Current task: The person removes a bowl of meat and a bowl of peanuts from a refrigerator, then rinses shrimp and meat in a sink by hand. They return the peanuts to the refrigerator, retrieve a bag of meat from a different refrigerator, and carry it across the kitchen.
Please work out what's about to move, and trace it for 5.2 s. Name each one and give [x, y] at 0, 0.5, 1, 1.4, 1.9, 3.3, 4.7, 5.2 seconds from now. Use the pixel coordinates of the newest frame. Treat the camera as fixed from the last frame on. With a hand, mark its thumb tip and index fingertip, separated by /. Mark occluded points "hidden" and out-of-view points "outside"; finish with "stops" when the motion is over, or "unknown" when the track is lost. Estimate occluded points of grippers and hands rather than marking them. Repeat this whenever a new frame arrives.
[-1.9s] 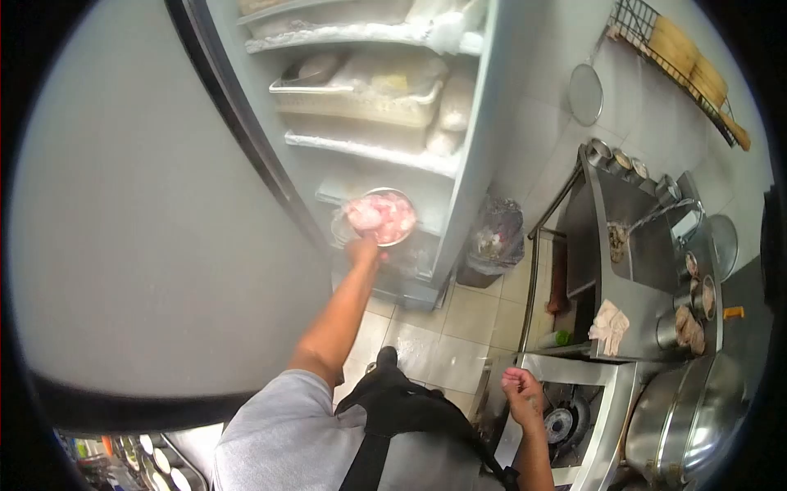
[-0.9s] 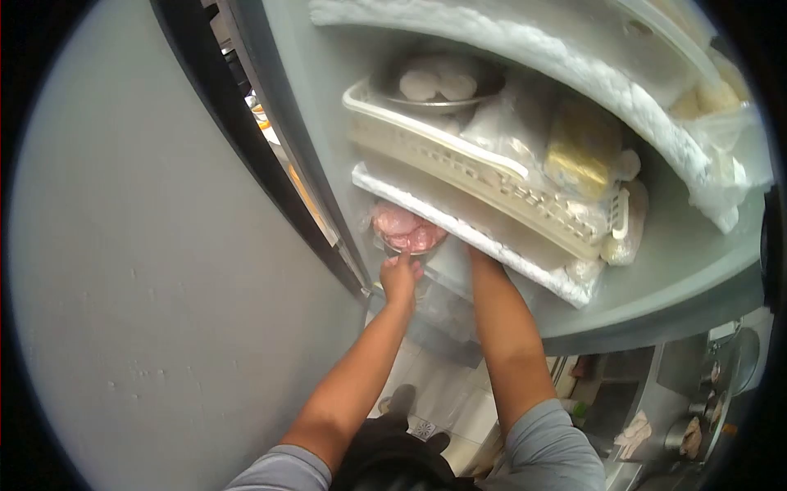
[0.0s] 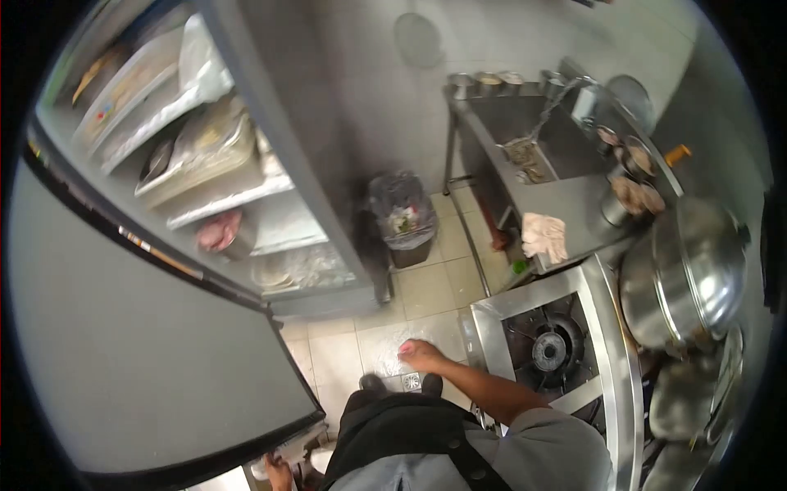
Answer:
grey refrigerator door: [148, 344] [134, 310] [211, 199] [200, 199] hidden hidden hidden hidden
steel cup of pale peeled shrimp: [510, 82] [510, 82] [510, 82] [510, 82] [510, 82] [565, 141] [572, 188] [580, 178]
left hand: [283, 461]/[269, 444] [329, 399]/[327, 383] [360, 306]/[348, 296] [411, 255]/[405, 251] [525, 99]/[522, 112] [558, 120]/[565, 119] [573, 175]/[569, 178] [576, 169]/[574, 169]
right hand: [397, 353]/[403, 350] [332, 396]/[326, 352] [444, 335]/[453, 316] [522, 306]/[530, 298] [560, 281]/[565, 283] [568, 118]/[580, 112] [580, 178]/[583, 181] [582, 169]/[582, 169]

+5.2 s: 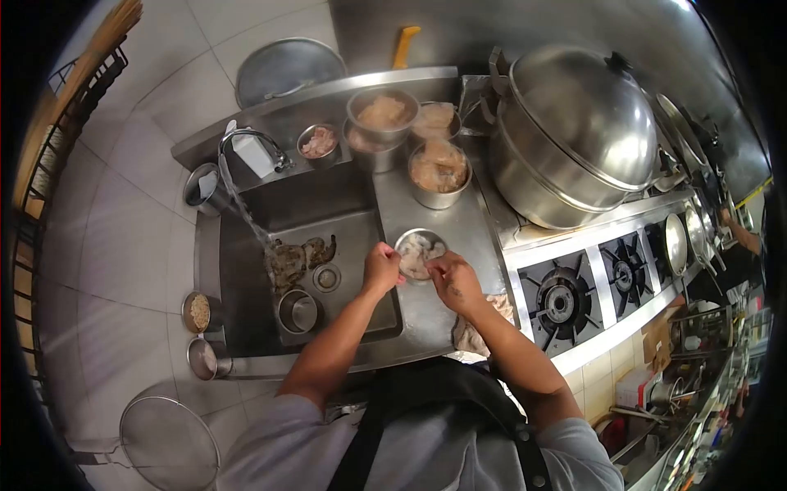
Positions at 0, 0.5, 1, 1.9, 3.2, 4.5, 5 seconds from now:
steel cup of pale peeled shrimp: [419, 254] [385, 183] stops
steel cup of peanuts: [199, 312] [199, 312] [199, 312] [218, 299] [396, 284] [543, 470] [570, 464]
left hand: [398, 249]/[395, 251] [367, 184]/[363, 184] [376, 185]/[371, 183] [224, 303]/[221, 296] [410, 307]/[415, 290] [555, 487]/[538, 484] [574, 470]/[563, 463]
right hand: [434, 266]/[432, 263] [483, 303]/[482, 298] [471, 315]/[471, 306] [431, 302]/[430, 299] [542, 332]/[542, 325] outside [609, 463]/[598, 470]

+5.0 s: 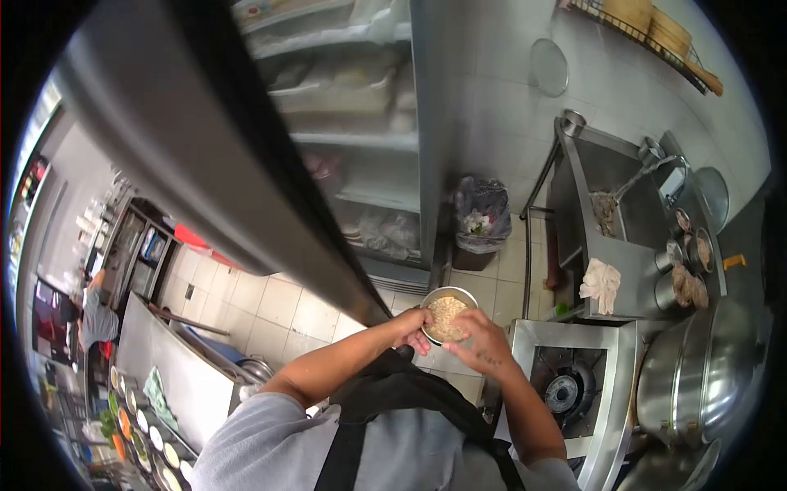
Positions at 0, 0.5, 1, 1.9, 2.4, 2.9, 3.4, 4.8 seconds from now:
grey refrigerator door: [215, 166] [149, 239] [116, 200] [118, 188] [130, 202] [194, 198] [329, 98] hidden
steel cup of peanuts: [448, 315] [365, 324] [318, 151] outside outside outside hidden hidden
left hand: [432, 318]/[435, 319] [338, 319]/[358, 332] [281, 345]/[283, 342] [241, 351]/[246, 351] [223, 354]/[208, 349] [311, 369]/[316, 361] [411, 273]/[415, 257] [576, 129]/[576, 123]
right hand: [450, 341]/[458, 319] [374, 350]/[374, 343] [295, 178]/[298, 164] outside [359, 249]/[365, 236] [345, 298]/[348, 284] [493, 269]/[505, 265] [638, 267]/[639, 269]

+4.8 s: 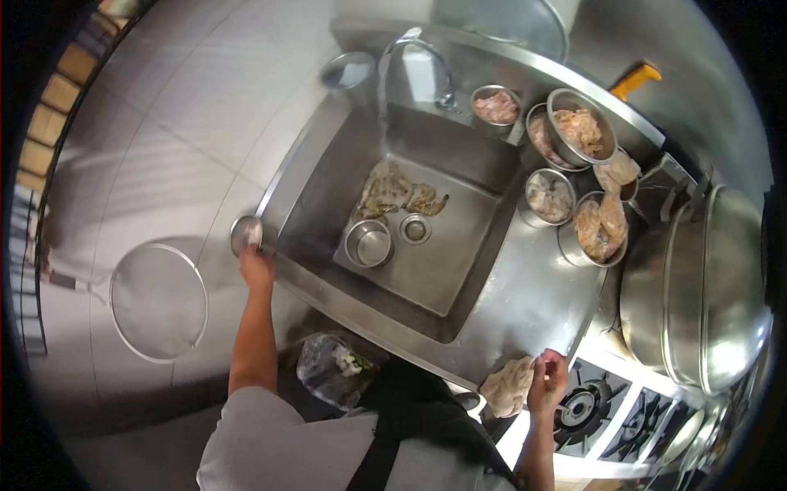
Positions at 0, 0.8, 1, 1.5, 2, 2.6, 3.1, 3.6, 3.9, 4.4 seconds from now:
steel cup of pale pink meat: [250, 236] [506, 272] [525, 294] [525, 291] [493, 234] [439, 173] [376, 95] [403, 127] [434, 140] [488, 227]
left hand: [265, 248]/[255, 240] [478, 293]/[481, 293] [503, 309]/[505, 307] [531, 292]/[531, 287] [502, 233]/[512, 222] [394, 76]/[397, 82] [362, 100]/[360, 88] [401, 139]/[372, 97] [423, 155]/[412, 108] [474, 212]/[468, 188]
right hand: [541, 356]/[545, 354] [544, 321]/[562, 309] [539, 354]/[559, 342] [529, 309]/[522, 310] [506, 252]/[502, 258] [457, 181]/[456, 193] [399, 102]/[407, 100] [389, 131]/[393, 119] [421, 140]/[424, 128] [475, 224]/[486, 204]

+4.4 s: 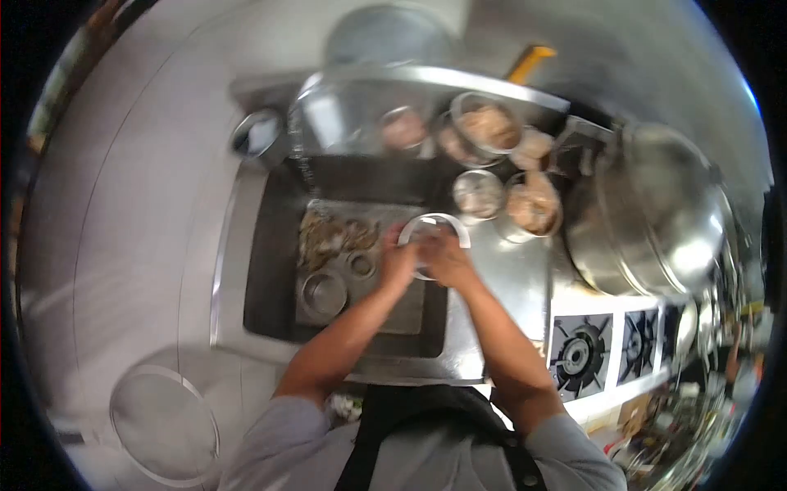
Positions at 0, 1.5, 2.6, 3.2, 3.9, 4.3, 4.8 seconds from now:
steel cup of pale pink meat: [434, 244] [493, 269] stops
plain steel cup: [325, 293] [319, 189] [357, 291] [385, 282] stops
left hand: [419, 237]/[405, 217] [310, 190]/[308, 183] [367, 296]/[367, 294] [330, 231]/[319, 221] [320, 201]/[317, 204] [301, 198]/[298, 197] [362, 251]/[358, 255]
right hand: [424, 247]/[427, 226] [429, 320]/[427, 309] [372, 272]/[382, 267] [383, 250]/[393, 248] [357, 227]/[368, 221] [295, 193]/[306, 180] [357, 245]/[372, 232]

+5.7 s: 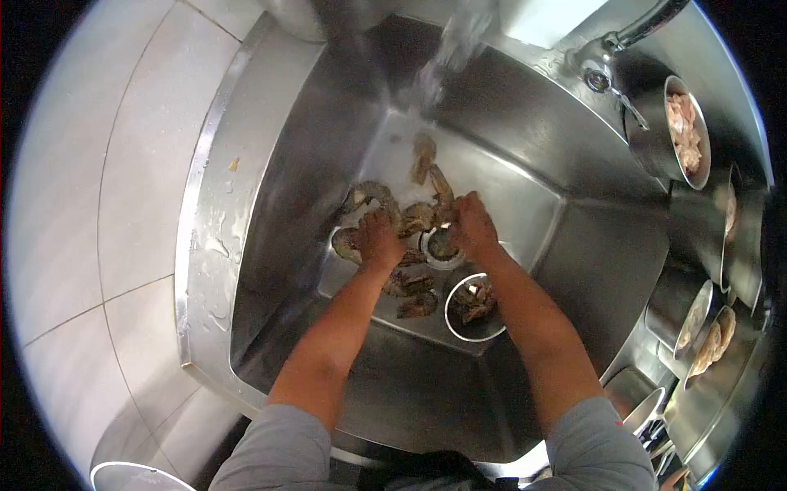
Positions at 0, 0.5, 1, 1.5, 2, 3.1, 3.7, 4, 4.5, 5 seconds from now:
plain steel cup: [475, 307] [475, 307] [475, 307] [475, 307] [475, 307] [475, 307] [475, 307] [480, 306] [437, 245] [426, 110]
bunch of grey shell-on shrimp: [409, 230] [403, 233] [413, 235] [420, 279] [399, 280] [477, 305] [483, 305] [475, 303] [434, 243] [422, 116]
left hand: [400, 238]/[379, 209] [396, 233]/[385, 214] [417, 225]/[410, 206] [442, 245]/[436, 225] [395, 265]/[390, 244] [359, 222]/[352, 207] [473, 326]/[465, 306] [360, 250]/[343, 231] [390, 170]/[378, 153] [384, 82]/[361, 51]
right hand: [457, 220]/[459, 201] [442, 178]/[455, 171] [457, 177]/[473, 168] [502, 264]/[519, 241] [427, 314]/[424, 295] [412, 314]/[412, 302] [487, 333]/[504, 325] [495, 328]/[497, 327] [462, 267]/[462, 265] [483, 151]/[473, 145]

